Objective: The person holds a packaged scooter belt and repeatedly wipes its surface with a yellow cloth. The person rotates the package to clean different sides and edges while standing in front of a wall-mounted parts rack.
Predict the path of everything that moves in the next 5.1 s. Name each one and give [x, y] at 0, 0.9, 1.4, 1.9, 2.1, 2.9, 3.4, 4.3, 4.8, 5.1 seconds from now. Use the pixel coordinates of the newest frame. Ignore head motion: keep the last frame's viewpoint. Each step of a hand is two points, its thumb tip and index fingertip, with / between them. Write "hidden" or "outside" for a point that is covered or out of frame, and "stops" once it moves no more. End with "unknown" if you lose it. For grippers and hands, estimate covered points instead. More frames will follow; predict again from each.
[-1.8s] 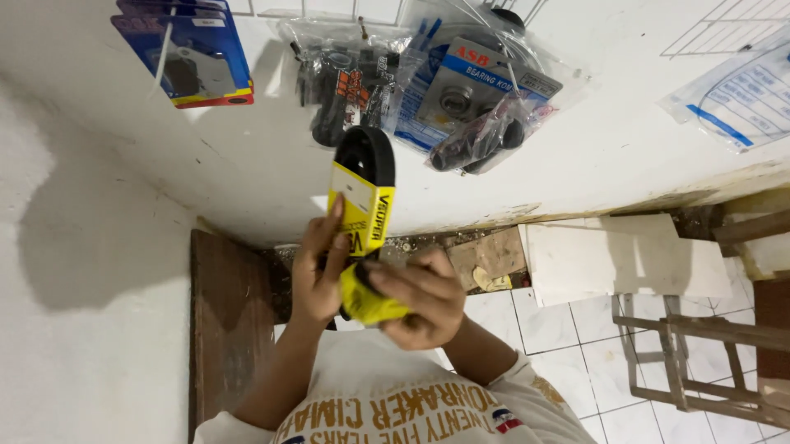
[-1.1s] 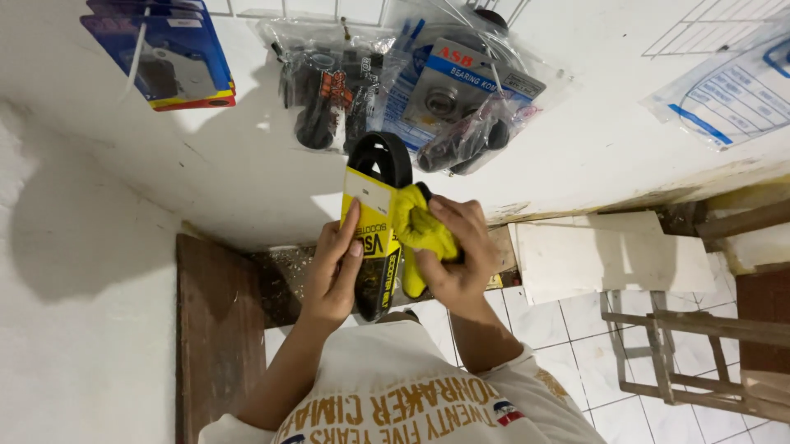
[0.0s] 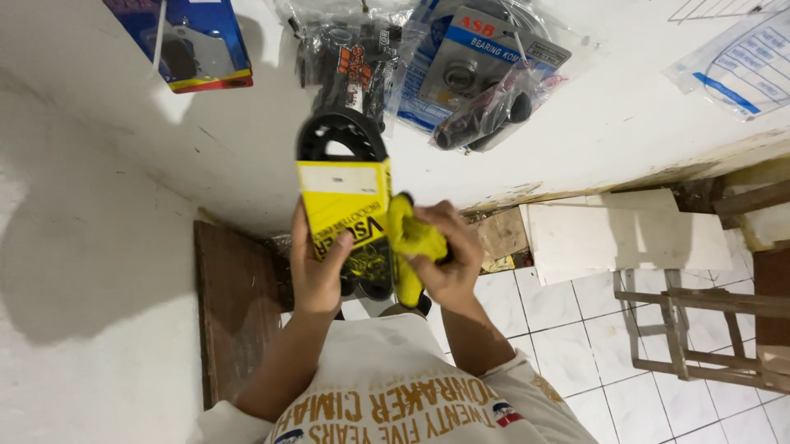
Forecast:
scooter belt in yellow sleeve: [347, 207] [374, 215] [332, 186] [397, 206] [408, 201] [403, 191] [401, 197] [394, 212] [411, 212] [401, 216]
yellow cloth: [413, 243] [440, 206] [408, 270] [459, 204] [472, 198] [461, 208] [380, 242] [385, 242] [414, 236] [452, 183]
left hand: [349, 235]/[321, 189] [357, 246]/[332, 194] [310, 225]/[285, 182] [361, 236]/[347, 189] [374, 234]/[361, 185] [373, 233]/[367, 207] [361, 256]/[362, 232] [356, 254]/[369, 235] [372, 248]/[384, 229] [367, 246]/[384, 229]
right hand: [416, 250]/[419, 214] [441, 211]/[452, 170] [408, 272]/[410, 239] [460, 205]/[473, 165] [475, 194]/[488, 154] [464, 220]/[472, 181] [388, 261]/[400, 224] [392, 254]/[401, 212] [415, 248]/[424, 208] [445, 197]/[462, 156]

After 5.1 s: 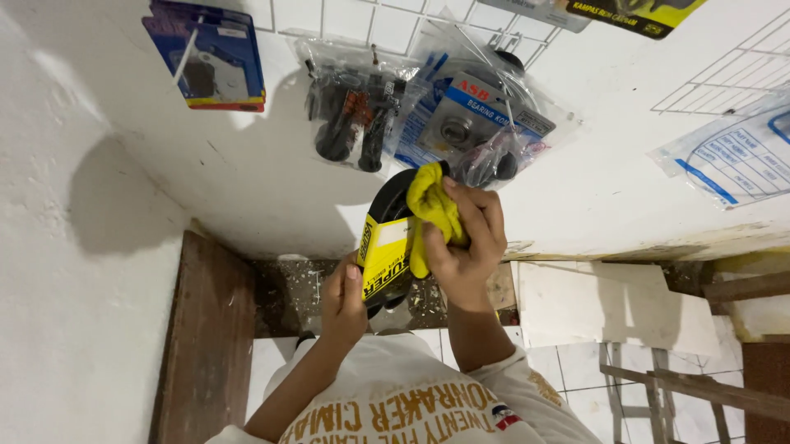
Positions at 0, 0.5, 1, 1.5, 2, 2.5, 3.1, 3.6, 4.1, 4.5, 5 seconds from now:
scooter belt in yellow sleeve: [388, 243] [348, 210] [375, 210] [422, 198] [447, 189] [462, 198] [457, 206] [479, 205] [477, 206] [467, 204] [465, 208]
yellow cloth: [432, 212] [372, 275] [386, 283] [447, 269] [490, 227] [498, 219] [485, 256] [496, 244] [508, 241] [501, 271] [502, 272]
left hand: [352, 267]/[371, 254] [299, 233]/[332, 219] [338, 230]/[367, 222] [388, 226]/[426, 217] [411, 223]/[441, 212] [430, 233]/[451, 217] [425, 242]/[452, 227] [447, 235]/[472, 222] [445, 240]/[466, 219] [436, 240]/[461, 218] [434, 243]/[458, 223]
right hand: [425, 224]/[443, 188] [377, 283]/[379, 254] [385, 290]/[393, 262] [449, 277]/[457, 249] [490, 236]/[501, 212] [494, 238]/[505, 206] [492, 268]/[497, 234] [494, 268]/[500, 237] [508, 260]/[509, 231] [506, 282]/[506, 257] [509, 283]/[509, 259]

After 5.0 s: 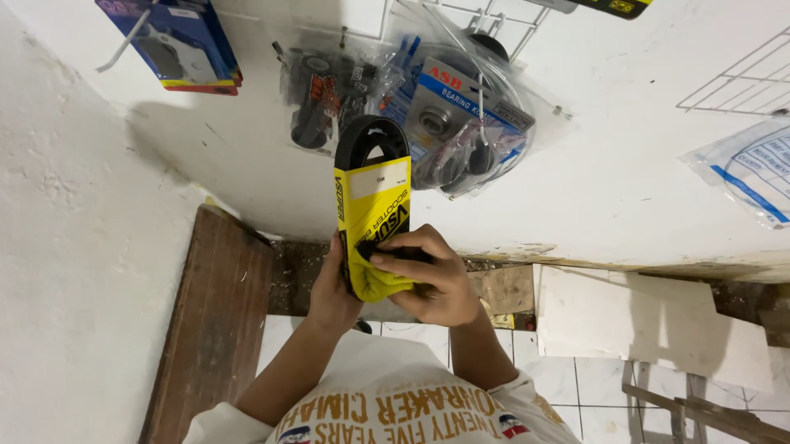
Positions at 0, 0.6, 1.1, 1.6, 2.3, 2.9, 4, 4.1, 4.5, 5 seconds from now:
scooter belt in yellow sleeve: [374, 205] [377, 211] [377, 213] [344, 207] [312, 207] [318, 209] [315, 226] [323, 225] [326, 229] [336, 223]
yellow cloth: [378, 275] [376, 252] [374, 212] [335, 234] [306, 191] [255, 215] [280, 228] [272, 221] [278, 229] [282, 226]
left hand: [334, 238]/[367, 219] [337, 242]/[365, 223] [334, 239]/[362, 219] [303, 239]/[335, 223] [271, 227]/[306, 216] [271, 237]/[306, 225] [272, 248]/[309, 234] [278, 252]/[315, 238] [280, 253]/[316, 240] [294, 252]/[327, 239]
right hand: [392, 288]/[378, 262] [388, 265]/[373, 236] [380, 233]/[372, 198] [345, 247]/[334, 210] [311, 210]/[306, 166] [273, 235]/[254, 197] [303, 242]/[288, 203] [293, 243]/[277, 201] [302, 247]/[290, 206] [299, 245]/[298, 213]

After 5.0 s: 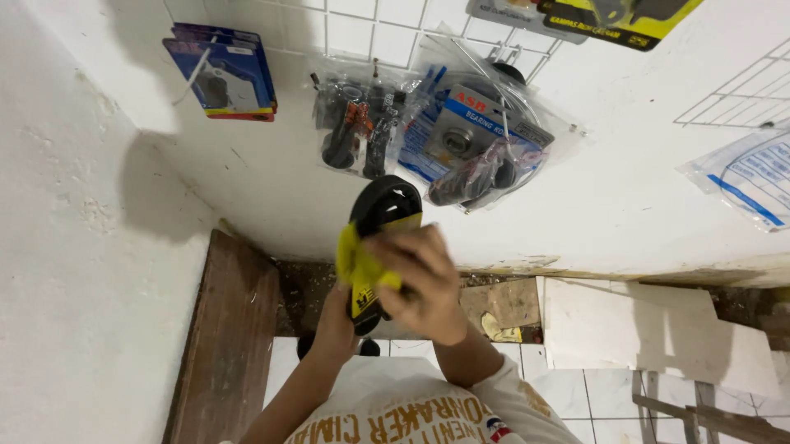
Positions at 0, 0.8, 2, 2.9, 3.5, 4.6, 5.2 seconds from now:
scooter belt in yellow sleeve: [380, 250] [375, 249] [366, 243] [385, 242] [392, 233] [368, 207] [362, 207]
yellow cloth: [362, 260] [430, 229] [407, 259] [410, 238] [423, 235] [364, 243] [354, 220]
left hand: [343, 280]/[372, 266] [335, 274]/[361, 261] [329, 266]/[356, 253] [342, 261]/[376, 252] [350, 252]/[383, 243] [321, 226]/[353, 218] [316, 227]/[353, 217]
right hand: [374, 277]/[379, 248] [432, 243]/[438, 208] [413, 269]/[416, 234] [410, 261]/[412, 229] [427, 256]/[430, 223] [370, 261]/[359, 233] [354, 242]/[348, 212]

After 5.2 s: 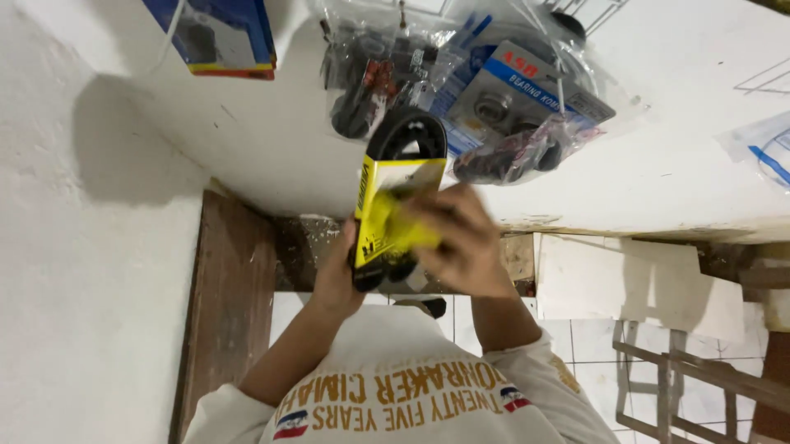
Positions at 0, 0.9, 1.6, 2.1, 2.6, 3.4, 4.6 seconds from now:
scooter belt in yellow sleeve: [397, 199] [376, 210] [371, 210] [381, 213] [389, 214] [387, 221] [365, 218]
yellow cloth: [404, 224] [356, 305] [383, 308] [391, 265] [382, 274] [396, 263] [422, 267]
left hand: [347, 221]/[386, 208] [329, 238]/[368, 221] [321, 233]/[375, 222] [329, 235]/[378, 222] [336, 237]/[382, 227] [337, 245]/[381, 232] [322, 242]/[364, 224]
right hand: [402, 248]/[398, 217] [367, 320]/[351, 295] [393, 318]/[371, 298] [407, 281]/[390, 251] [391, 287]/[375, 263] [407, 279]/[398, 252] [421, 289]/[426, 253]

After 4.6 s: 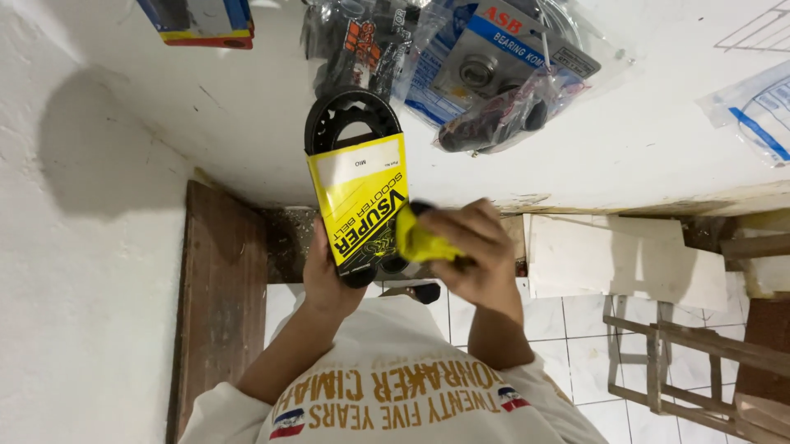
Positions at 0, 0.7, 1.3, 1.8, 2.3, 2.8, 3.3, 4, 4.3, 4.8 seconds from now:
scooter belt in yellow sleeve: [360, 190] [362, 189] [358, 191] [365, 189] [362, 190] [377, 200] [386, 212] [403, 205] [393, 215] [407, 222]
yellow cloth: [422, 236] [359, 284] [396, 244] [390, 236] [394, 222] [400, 216] [429, 165] [387, 218] [451, 178] [480, 135]
left hand: [317, 217]/[360, 196] [334, 236]/[372, 213] [311, 219]/[360, 201] [320, 215]/[368, 201] [317, 218]/[356, 203] [331, 225]/[368, 214] [343, 232]/[378, 218] [355, 238]/[386, 221] [348, 236]/[387, 220] [362, 237]/[388, 231]
right hand: [422, 258]/[426, 221] [363, 294]/[359, 273] [399, 269]/[397, 229] [393, 262]/[391, 223] [397, 248]/[398, 204] [400, 245]/[403, 200] [428, 186]/[441, 141] [389, 249]/[398, 203] [452, 199]/[468, 155] [452, 185]/[465, 128]

